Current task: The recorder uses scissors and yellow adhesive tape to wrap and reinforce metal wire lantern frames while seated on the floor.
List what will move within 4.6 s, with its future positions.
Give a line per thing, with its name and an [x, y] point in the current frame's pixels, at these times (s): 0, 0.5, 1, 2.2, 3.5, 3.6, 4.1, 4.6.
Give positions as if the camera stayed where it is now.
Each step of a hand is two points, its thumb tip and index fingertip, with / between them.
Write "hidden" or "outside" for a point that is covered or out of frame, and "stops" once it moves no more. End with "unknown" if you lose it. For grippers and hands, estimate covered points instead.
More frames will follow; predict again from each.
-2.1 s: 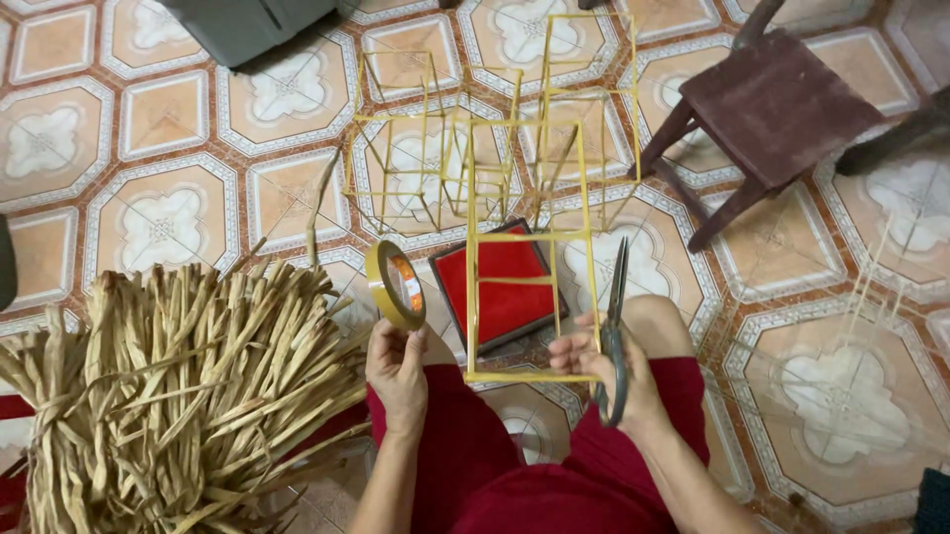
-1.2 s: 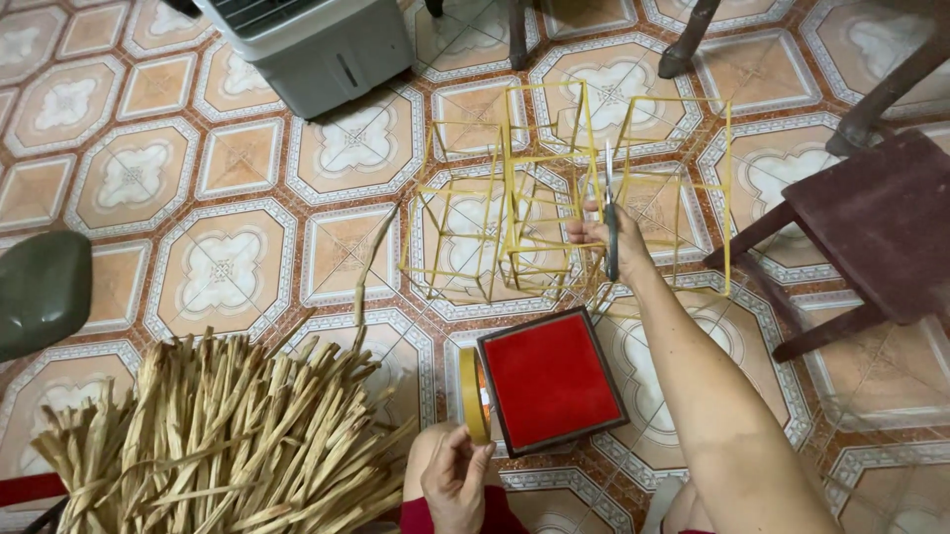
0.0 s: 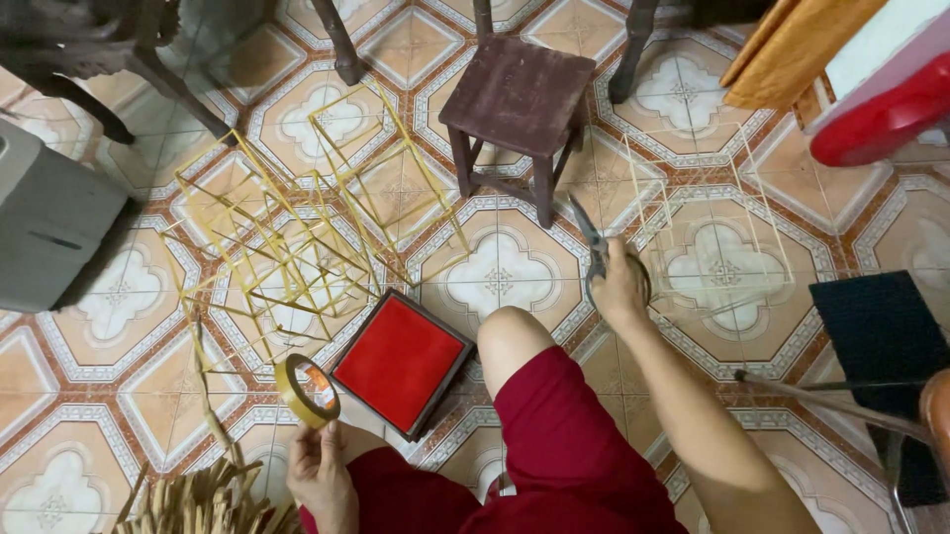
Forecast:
yellow tape roll: [307, 389] [304, 394] [305, 401] outside [268, 525] [361, 521] outside [365, 528]
black-handled scissors: [597, 248] [609, 229] [632, 216] [551, 306] [552, 352] [476, 402] [428, 473] [400, 481]
white wire lantern frame: [698, 225] [673, 229] [532, 256] [347, 438] [336, 473] [336, 473] [344, 400] [345, 390]
left hand: [327, 428]/[318, 420] [328, 429]/[318, 422] [328, 440]/[320, 433] outside outside outside outside outside
right hand: [601, 269]/[608, 252] [600, 249]/[613, 230] [604, 220]/[616, 207] [524, 317]/[526, 297] [515, 354]/[511, 338] [455, 430]/[437, 382] [421, 516]/[401, 493] [390, 519]/[371, 497]

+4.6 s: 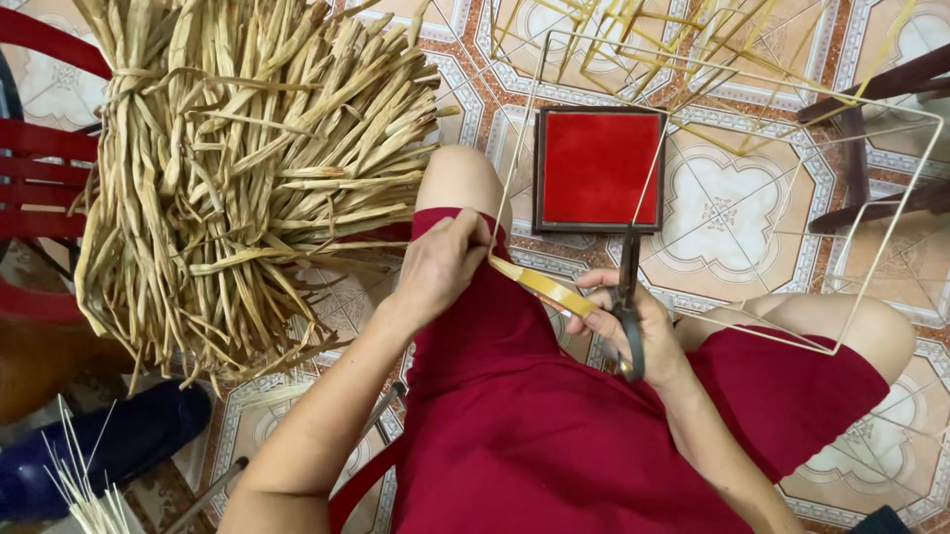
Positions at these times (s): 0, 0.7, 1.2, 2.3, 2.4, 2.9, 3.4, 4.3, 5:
yellow tape roll: [558, 295] [859, 414] [873, 390] hidden hidden hidden hidden hidden [906, 386]
black-handled scissors: [626, 304] [898, 408] [875, 365] [868, 350] [870, 348] [874, 353] [883, 363] [920, 390] [905, 362]
white wire lantern frame: [705, 200] [678, 201] [687, 200] [711, 202] [711, 199] [691, 195] [679, 193] [696, 192] [680, 192]
left hand: [482, 250]/[478, 239] [484, 262]/[476, 249] [493, 265]/[483, 252] [618, 306]/[652, 296] [616, 310]/[655, 294] [649, 319]/[637, 303] [789, 368]/[798, 326] [809, 363]/[788, 361] [786, 353]/[772, 340]
right hand: [589, 315]/[583, 282] [865, 427]/[881, 395] [851, 382]/[888, 385] [865, 388]/[893, 369] [865, 391]/[896, 369] [867, 393]/[902, 378] [870, 398]/[912, 382] [887, 405]/[932, 411] [881, 359]/[931, 364]

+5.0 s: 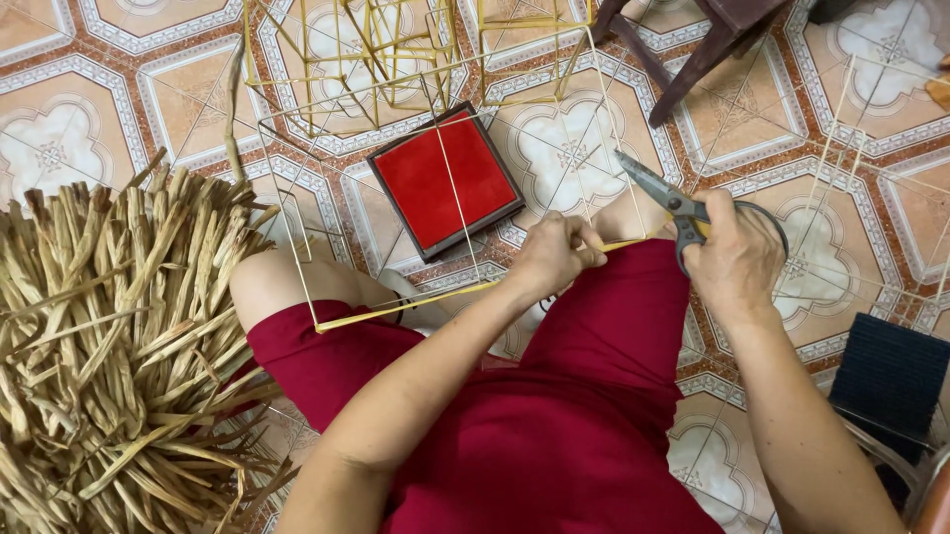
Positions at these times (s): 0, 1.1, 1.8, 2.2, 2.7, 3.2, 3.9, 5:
yellow tape roll: [698, 230] [587, 297] [477, 317] [460, 305] [613, 223] [571, 204] [538, 226] [409, 225]
black-handled scissors: [686, 212] [584, 321] [503, 276] [501, 268] [646, 189] [608, 171] [603, 218] [456, 212]
white wire lantern frame: [453, 181] [475, 273] [423, 286] [429, 271] [441, 267] [444, 264] [464, 262] [440, 261]
left hand: [605, 257]/[594, 252] [525, 340]/[523, 322] [395, 370]/[393, 359] [377, 331]/[376, 322] [380, 326]/[381, 320] [379, 312]/[375, 304] [507, 240]/[490, 242] [362, 222]/[345, 253]
right hand: [673, 220]/[700, 204] [580, 327]/[591, 290] [502, 320]/[488, 282] [484, 310]/[475, 274] [627, 229]/[632, 193] [580, 206]/[589, 173] [571, 216]/[578, 204] [440, 259]/[430, 196]

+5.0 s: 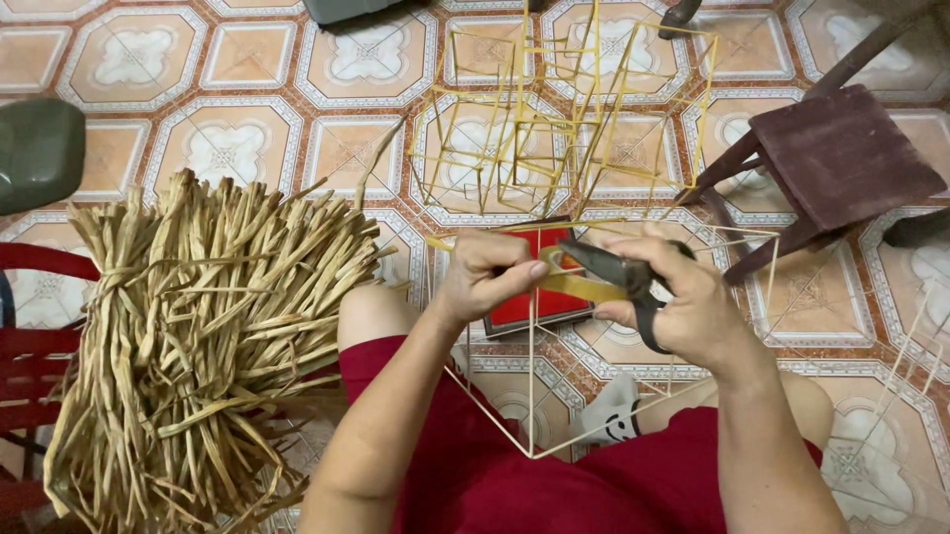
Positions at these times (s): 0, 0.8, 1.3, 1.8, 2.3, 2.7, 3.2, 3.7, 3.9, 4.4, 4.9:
yellow tape roll: [582, 274] [477, 336] [521, 338] [655, 363] [817, 335] [789, 326] [742, 340] [741, 335] [747, 341] [801, 344] [593, 347]
black-handled scissors: [626, 276] [501, 305] [555, 323] [727, 376] [842, 316] [821, 308] [816, 327] [808, 331] [803, 330] [878, 346] [639, 342]
white wire lantern frame: [594, 311] [583, 321] [588, 331] [569, 326] [590, 335] [593, 335] [591, 335] [594, 336] [575, 338] [612, 349] [605, 354]
left hand: [543, 261]/[511, 281] [422, 322]/[426, 320] [445, 325]/[451, 316] [445, 335]/[448, 323] [452, 313]/[450, 317] [459, 306]/[451, 317] [546, 312]/[559, 296] [684, 312]/[677, 279] [719, 326]/[732, 312] [783, 331]/[752, 320] [550, 325]/[521, 331]
right hand: [595, 309]/[611, 257] [479, 340]/[496, 305] [516, 353]/[529, 311] [696, 407]/[686, 356] [813, 341]/[842, 319] [784, 328]/[808, 309] [769, 326]/[782, 306] [771, 322]/[784, 308] [767, 325]/[779, 309] [818, 342]/[826, 315] [608, 377]/[617, 317]

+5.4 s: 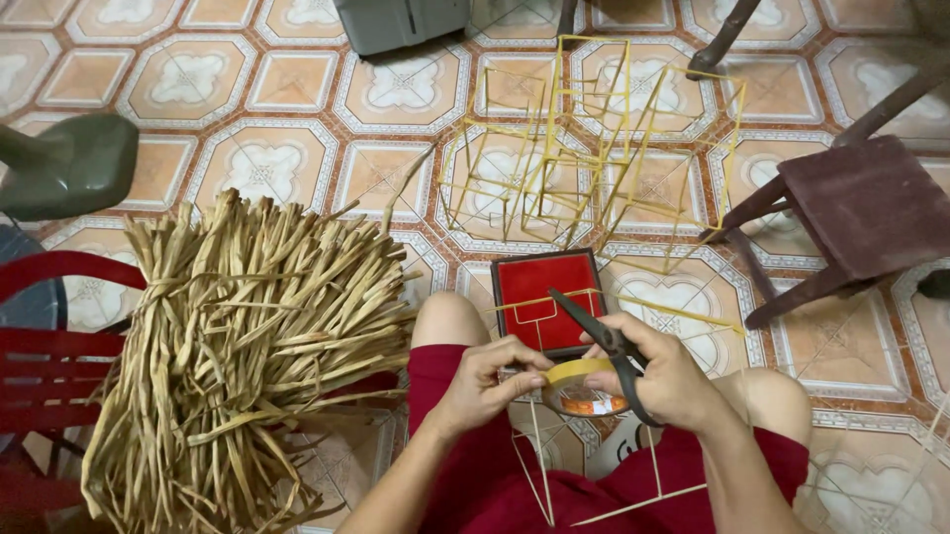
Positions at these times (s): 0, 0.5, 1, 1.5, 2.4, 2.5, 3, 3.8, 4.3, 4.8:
yellow tape roll: [585, 386] [591, 362] [823, 425] [760, 364] [739, 360] [724, 358] [665, 295] [624, 268] [697, 311] [771, 384]
black-handled scissors: [612, 344] [645, 367] [915, 428] [808, 347] [785, 378] [760, 381] [701, 291] [632, 235] [757, 292] [836, 373]
white wire lantern frame: [609, 393] [600, 370] [601, 359] [599, 358] [587, 367] [587, 367] [605, 339] [593, 330] [606, 328] [616, 332]
left hand: [537, 374]/[543, 363] [538, 343]/[547, 333] [518, 348]/[520, 344] [507, 324]/[506, 318] [705, 341]/[689, 336] [711, 349]/[687, 349] [629, 279]/[632, 294] [592, 259]/[590, 258] [615, 289]/[606, 291] [601, 295]/[595, 291]
right hand: [588, 387]/[587, 347] [606, 393]/[618, 348] [836, 443]/[837, 403] [763, 364]/[775, 334] [745, 372]/[750, 352] [724, 380]/[731, 360] [671, 307]/[693, 281] [612, 271]/[629, 232] [719, 315]/[717, 281] [780, 379]/[802, 347]

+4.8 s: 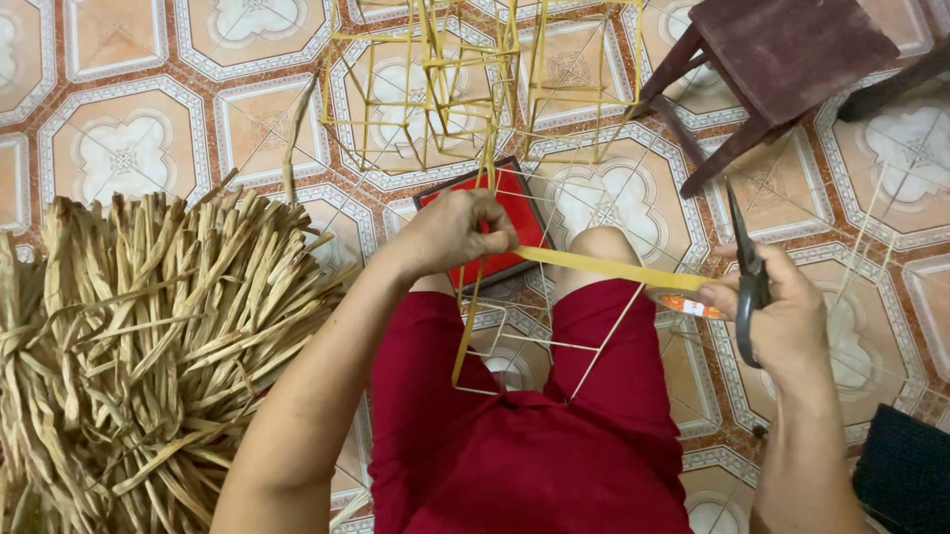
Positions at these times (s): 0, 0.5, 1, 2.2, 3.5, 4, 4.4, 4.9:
yellow tape roll: [692, 295] [652, 301] [639, 285] [465, 267] [687, 305] [678, 312] [678, 314] [664, 294]
black-handled scissors: [748, 271] [701, 286] [663, 311] [473, 235] [697, 276] [689, 278] stops
white wire lantern frame: [534, 282] [539, 288] [529, 285] [496, 298] [528, 292] stops
left hand: [510, 248]/[505, 244] [545, 256]/[552, 245] [598, 285]/[597, 278] [431, 273]/[416, 266] [447, 289]/[446, 279] [456, 289]/[456, 280] [549, 300]/[538, 288] [635, 322]/[636, 304]
right hand: [699, 289]/[715, 252] [668, 295]/[679, 270] [634, 308]/[648, 296] [466, 276]/[471, 240] [673, 305]/[698, 277] [665, 302]/[694, 283] stops

